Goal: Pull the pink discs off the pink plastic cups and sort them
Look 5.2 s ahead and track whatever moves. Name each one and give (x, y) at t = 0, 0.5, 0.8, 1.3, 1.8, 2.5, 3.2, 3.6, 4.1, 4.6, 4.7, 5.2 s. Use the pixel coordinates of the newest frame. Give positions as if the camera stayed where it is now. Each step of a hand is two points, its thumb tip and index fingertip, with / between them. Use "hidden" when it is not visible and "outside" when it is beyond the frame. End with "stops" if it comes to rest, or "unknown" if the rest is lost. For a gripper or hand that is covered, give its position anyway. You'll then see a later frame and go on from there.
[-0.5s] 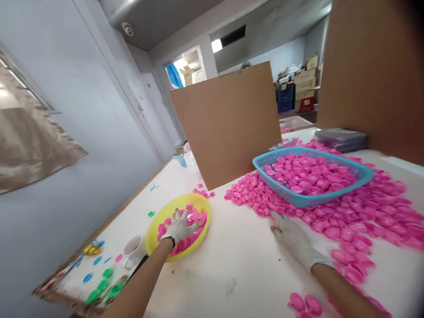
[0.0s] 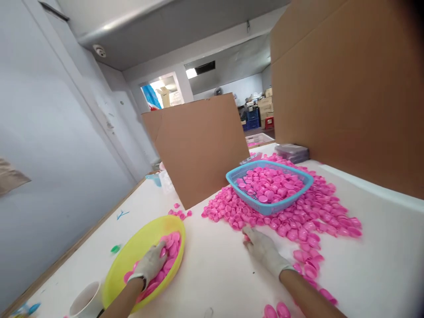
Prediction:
handful of pink discs: (166, 251) (190, 266) (210, 279) (188, 286) stops
pink plastic disc: hidden hidden (217, 316) outside outside (237, 293) (229, 264) (231, 268) (230, 271) (231, 275) (231, 275) (233, 268)
pink toy cup: (246, 238) (247, 234) (250, 242) (252, 245) (254, 252) (246, 261) (232, 256) (234, 262) (232, 265) (232, 268) (232, 267) (232, 262)
right hand: (247, 245)/(240, 237) (245, 240)/(245, 234) (251, 245)/(250, 244) (253, 249)/(251, 249) (256, 256)/(250, 250) (246, 262)/(247, 261) (237, 260)/(234, 260) (237, 269)/(236, 263) (242, 269)/(232, 269) (242, 270)/(229, 266) (243, 270)/(228, 260) (237, 267)/(230, 263)

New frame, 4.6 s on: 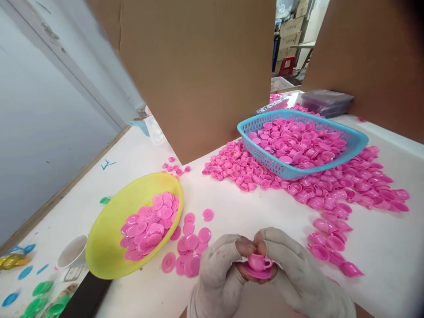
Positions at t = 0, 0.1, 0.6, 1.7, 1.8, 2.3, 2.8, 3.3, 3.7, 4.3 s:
pink plastic disc: (256, 272) (258, 273) (258, 261) hidden hidden hidden hidden hidden hidden hidden
pink toy cup: (258, 261) (259, 262) (256, 251) hidden hidden hidden hidden hidden hidden hidden
pink plastic disc: (208, 215) (208, 215) (208, 215) (215, 214) (225, 219) (236, 225) (239, 228) (243, 243) (244, 244) (251, 267)
pink toy cup: hidden hidden hidden hidden (270, 189) (265, 195) (243, 228) (247, 240) (246, 237) (250, 257)
left hand: (257, 269)/(254, 251) (259, 275)/(253, 252) (257, 266)/(255, 247) (214, 217)/(216, 218) (223, 218)/(225, 217) (237, 222)/(234, 217) (245, 233)/(241, 222) (253, 250)/(244, 234) (249, 248)/(245, 234) (251, 262)/(249, 252)
right hand: (268, 258)/(254, 259) (270, 260)/(254, 253) (264, 259)/(253, 252) (272, 197)/(260, 189) (273, 196)/(261, 188) (271, 198)/(259, 191) (251, 229)/(246, 229) (253, 244)/(253, 235) (258, 250)/(248, 235) (271, 261)/(249, 251)

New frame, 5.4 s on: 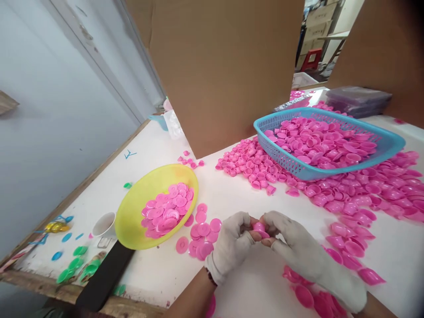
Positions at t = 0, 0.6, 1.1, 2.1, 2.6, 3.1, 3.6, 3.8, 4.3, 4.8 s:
pink plastic disc: (215, 225) (224, 223) (246, 218) (256, 218) (257, 222) (261, 233) (253, 232) (262, 229) (262, 246) (261, 230)
pink toy cup: (271, 190) (271, 190) (260, 216) (261, 227) (261, 226) (261, 227) (254, 224) (261, 221) (263, 238) (259, 224)
left hand: (262, 234)/(259, 232) (220, 223)/(222, 220) (245, 218)/(247, 215) (254, 221)/(264, 222) (265, 235)/(264, 221) (257, 234)/(261, 226) (247, 215)/(252, 220) (257, 232)/(254, 214) (263, 245)/(263, 230) (259, 232)/(260, 230)
right hand: (267, 238)/(267, 239) (285, 196)/(279, 181) (268, 216)/(261, 216) (266, 226)/(269, 233) (268, 225)/(270, 231) (262, 227)/(264, 227) (267, 231)/(252, 221) (270, 231)/(259, 226) (275, 242)/(264, 243) (262, 235)/(265, 241)

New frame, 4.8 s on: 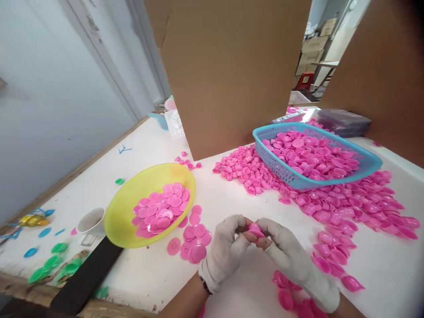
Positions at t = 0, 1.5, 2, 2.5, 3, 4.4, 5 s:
pink plastic disc: hidden (233, 226) (246, 219) (258, 250) (251, 233) hidden hidden
pink toy cup: hidden (240, 221) (253, 222) (258, 242) (252, 227) hidden hidden
pink plastic disc: hidden hidden (240, 240) (240, 240) hidden (244, 227) (246, 230)
pink toy cup: hidden (256, 204) (256, 204) (256, 204) (256, 204) (248, 221) (250, 224)
left hand: (254, 235)/(254, 233) (233, 205)/(242, 222) (249, 231)/(251, 215) (255, 246)/(258, 240) (248, 232)/(248, 227) (245, 222)/(245, 227) (246, 228)/(244, 231)
right hand: (257, 238)/(258, 244) (253, 228)/(244, 233) (254, 233)/(248, 219) (268, 250)/(253, 236) (255, 238)/(257, 243) (259, 225)/(249, 230) (262, 229)/(251, 235)

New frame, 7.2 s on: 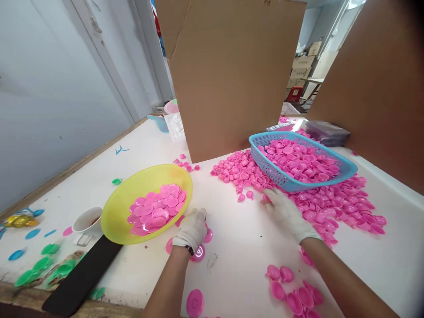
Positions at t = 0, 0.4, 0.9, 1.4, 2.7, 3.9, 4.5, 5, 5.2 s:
pink plastic disc: hidden (223, 217) (227, 213) (231, 216) (220, 207) (237, 227) (243, 230) (252, 242) (256, 253)
pink toy cup: hidden (262, 199) (248, 196) (243, 224) hidden (239, 222) (244, 224) (251, 236) (254, 245)
left hand: (204, 229)/(205, 222) (224, 220)/(227, 222) (228, 209)/(229, 207) (232, 215)/(233, 211) (218, 206)/(220, 201) (238, 225)/(239, 219) (248, 233)/(245, 223) (253, 246)/(256, 228) (251, 252)/(260, 233)
right hand: (269, 199)/(262, 193) (270, 197)/(260, 192) (252, 196)/(246, 191) (251, 219)/(241, 211) (216, 272)/(208, 278) (250, 225)/(240, 228) (247, 232)/(240, 224) (257, 244)/(247, 231) (257, 252)/(248, 240)

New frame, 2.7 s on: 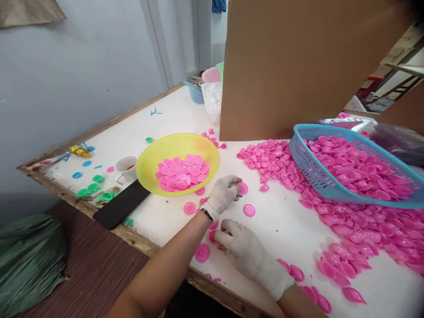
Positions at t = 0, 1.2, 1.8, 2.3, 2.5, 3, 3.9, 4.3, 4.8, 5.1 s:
pink plastic disc: (242, 188) (259, 211) (267, 216) (281, 230) (285, 242) (285, 243) (318, 187) hidden hidden hidden
pink toy cup: hidden (263, 207) (269, 211) (282, 224) (285, 235) (285, 236) (322, 183) hidden hidden hidden
pink plastic disc: hidden hidden hidden hidden hidden (229, 187) (223, 204) (222, 208) (254, 202) (251, 201)
left hand: (240, 186)/(243, 182) (263, 209)/(263, 205) (273, 220)/(272, 210) (282, 234)/(295, 219) (278, 239)/(302, 226) (280, 236)/(298, 222) (232, 197)/(235, 192) (222, 210)/(225, 207) (260, 200)/(257, 195) (258, 200)/(254, 194)
right hand: (225, 242)/(217, 244) (273, 215)/(261, 214) (270, 219)/(266, 209) (285, 235)/(276, 218) (284, 242)/(277, 227) (273, 242)/(273, 232) (317, 203)/(320, 193) (274, 202)/(266, 188) (267, 196)/(263, 181) (269, 196)/(264, 190)

